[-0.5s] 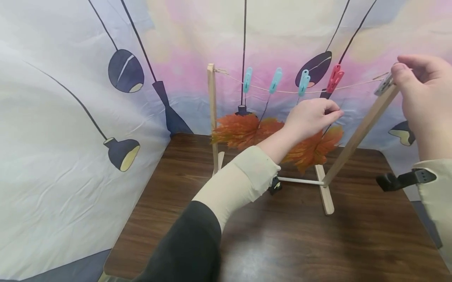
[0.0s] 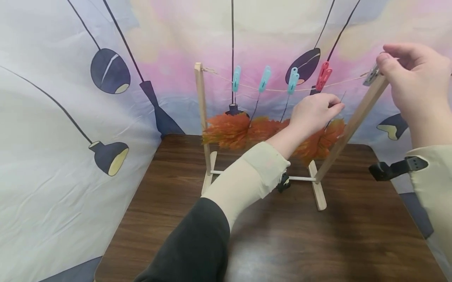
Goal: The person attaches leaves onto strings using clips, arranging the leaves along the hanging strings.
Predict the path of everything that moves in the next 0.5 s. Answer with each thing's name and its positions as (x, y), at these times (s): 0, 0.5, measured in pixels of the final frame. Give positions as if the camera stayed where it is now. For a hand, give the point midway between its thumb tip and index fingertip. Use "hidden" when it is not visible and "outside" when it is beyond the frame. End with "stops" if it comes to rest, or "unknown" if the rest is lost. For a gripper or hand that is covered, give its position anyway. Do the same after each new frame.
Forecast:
gray plastic clothespin: (371, 75) (365, 68)
right hand: (380, 50) (368, 48)

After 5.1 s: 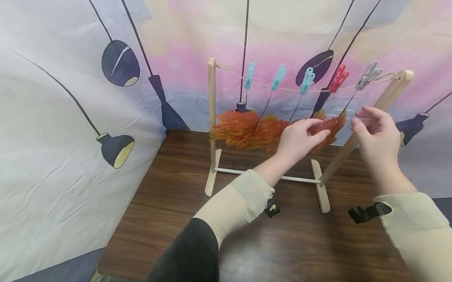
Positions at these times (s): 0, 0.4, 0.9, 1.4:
left hand: (322, 128) (311, 139) (292, 148) (277, 154)
right hand: (354, 113) (340, 126) (330, 140) (320, 153)

